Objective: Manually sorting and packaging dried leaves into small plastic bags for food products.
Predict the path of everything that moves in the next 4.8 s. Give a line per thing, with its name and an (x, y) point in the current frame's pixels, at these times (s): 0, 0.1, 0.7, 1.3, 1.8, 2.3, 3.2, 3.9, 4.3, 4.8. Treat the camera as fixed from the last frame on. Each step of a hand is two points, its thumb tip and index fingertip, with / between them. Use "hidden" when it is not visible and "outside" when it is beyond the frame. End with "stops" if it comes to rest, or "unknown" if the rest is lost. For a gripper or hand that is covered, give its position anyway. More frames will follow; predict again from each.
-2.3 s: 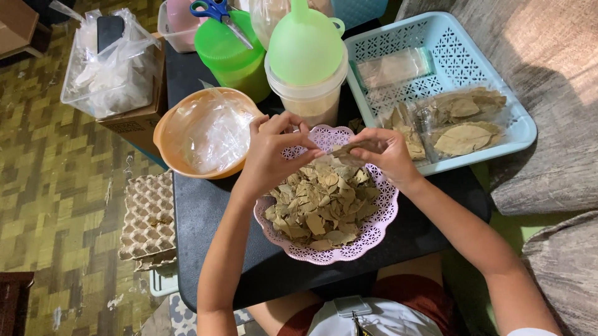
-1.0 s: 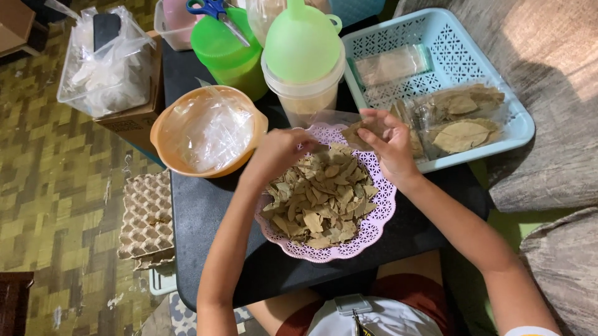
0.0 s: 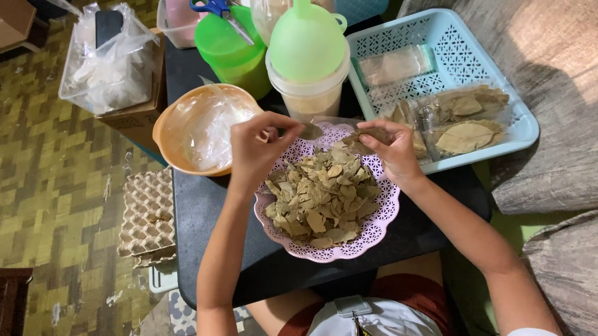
small dried bay leaf: (310, 132) (320, 139) (339, 143) hidden hidden hidden hidden hidden hidden hidden
small oval dried bay leaf: hidden hidden hidden hidden hidden hidden (291, 117) (319, 130) (334, 131) (342, 131)
left hand: (303, 128)/(301, 121) (313, 135)/(313, 128) (326, 147)/(327, 137) (314, 175)/(317, 169) (322, 194)/(324, 192) (308, 153)/(305, 155) (275, 113)/(279, 105) (303, 127)/(306, 121) (313, 127)/(312, 130) (326, 133)/(320, 143)

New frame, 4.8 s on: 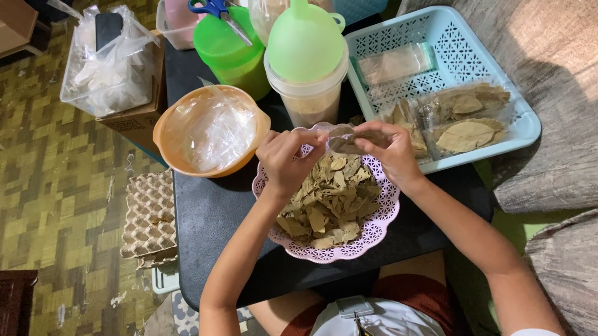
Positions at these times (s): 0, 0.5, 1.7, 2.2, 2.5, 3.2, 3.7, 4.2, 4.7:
small clear plastic bag of bay leaves: (351, 141) (351, 142) (348, 145) (340, 134) (345, 131) (349, 133) stops
left hand: (324, 134)/(318, 144) (320, 131)/(317, 145) (325, 137)/(332, 127) (305, 125)/(303, 111) (310, 207)/(310, 189) (321, 187)/(328, 178) (312, 190)/(317, 191) (300, 167)/(300, 159) (287, 171)/(284, 162)
right hand: (355, 144)/(357, 129) (353, 143)/(355, 126) (356, 141)/(353, 132) (359, 135)/(360, 123) (365, 131)/(365, 121) (365, 128)/(363, 119) stops

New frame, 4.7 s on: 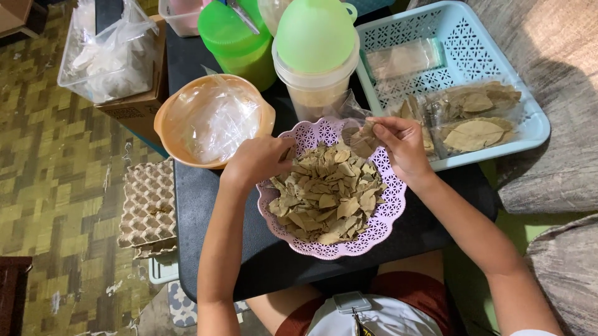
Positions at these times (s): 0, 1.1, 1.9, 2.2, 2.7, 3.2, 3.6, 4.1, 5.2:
small clear plastic bag of bay leaves: (357, 130) (356, 130) (346, 137) (343, 139) (346, 147) (350, 150) (349, 148) (346, 150) (351, 139)
long narrow dried bay leaf: hidden (317, 160) (310, 114) (330, 130) (342, 138) hidden hidden hidden hidden
left hand: (291, 166)/(288, 156) (312, 146)/(322, 137) (286, 111)/(287, 104) (309, 125)/(312, 123) (320, 139)/(324, 133) (337, 141)/(344, 132) (331, 129)/(340, 127) (339, 151)/(339, 150) (279, 218)/(285, 207)
right hand: (375, 123)/(374, 115) (374, 124)/(372, 117) (364, 134)/(364, 124) (361, 136)/(361, 127) (360, 143)/(359, 134) (359, 142)/(357, 133) (360, 139)/(360, 129) (357, 146)/(356, 134) (362, 131)/(362, 122)

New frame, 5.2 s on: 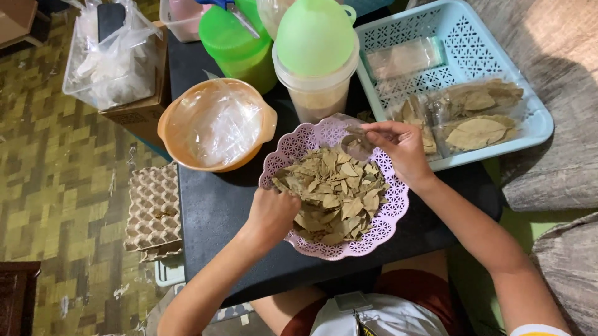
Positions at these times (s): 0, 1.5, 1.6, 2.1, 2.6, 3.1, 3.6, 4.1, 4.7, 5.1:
dark dried bay leaf: hidden hidden hidden hidden hidden (309, 120) (305, 115) (324, 127) (333, 141) (336, 145)
left hand: (283, 219)/(289, 208) (316, 158)/(315, 148) (318, 154)/(318, 146) (322, 206)/(329, 191) (315, 164)/(328, 156) (289, 118)/(295, 107) (282, 114)/(286, 109) (298, 131)/(303, 122) (311, 142)/(317, 138) (322, 152)/(321, 144)

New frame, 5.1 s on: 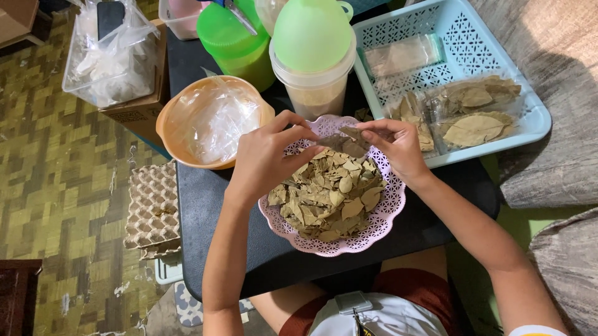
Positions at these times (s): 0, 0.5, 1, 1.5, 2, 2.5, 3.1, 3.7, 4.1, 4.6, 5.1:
left hand: (317, 148)/(316, 140) (318, 145)/(316, 138) (316, 140)/(313, 141) (281, 182)/(281, 168) (280, 186)/(283, 158) (303, 165)/(304, 162) (315, 144)/(319, 138) (310, 177)/(302, 169) (326, 188)/(317, 178) (336, 165)/(333, 160) (345, 174)/(346, 163)

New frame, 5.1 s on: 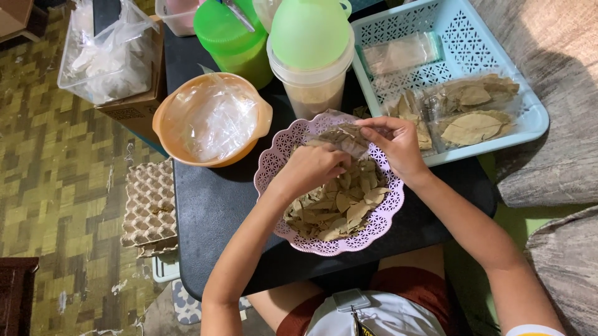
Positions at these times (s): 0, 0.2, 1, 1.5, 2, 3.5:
brownish dried bay leaf: hidden hidden (295, 116) (325, 136) (328, 129) hidden
left hand: (343, 172)/(344, 161) (335, 171)/(336, 167) (269, 121)/(279, 113) (303, 135)/(307, 134) (301, 130)/(304, 125) (324, 142)/(321, 142)

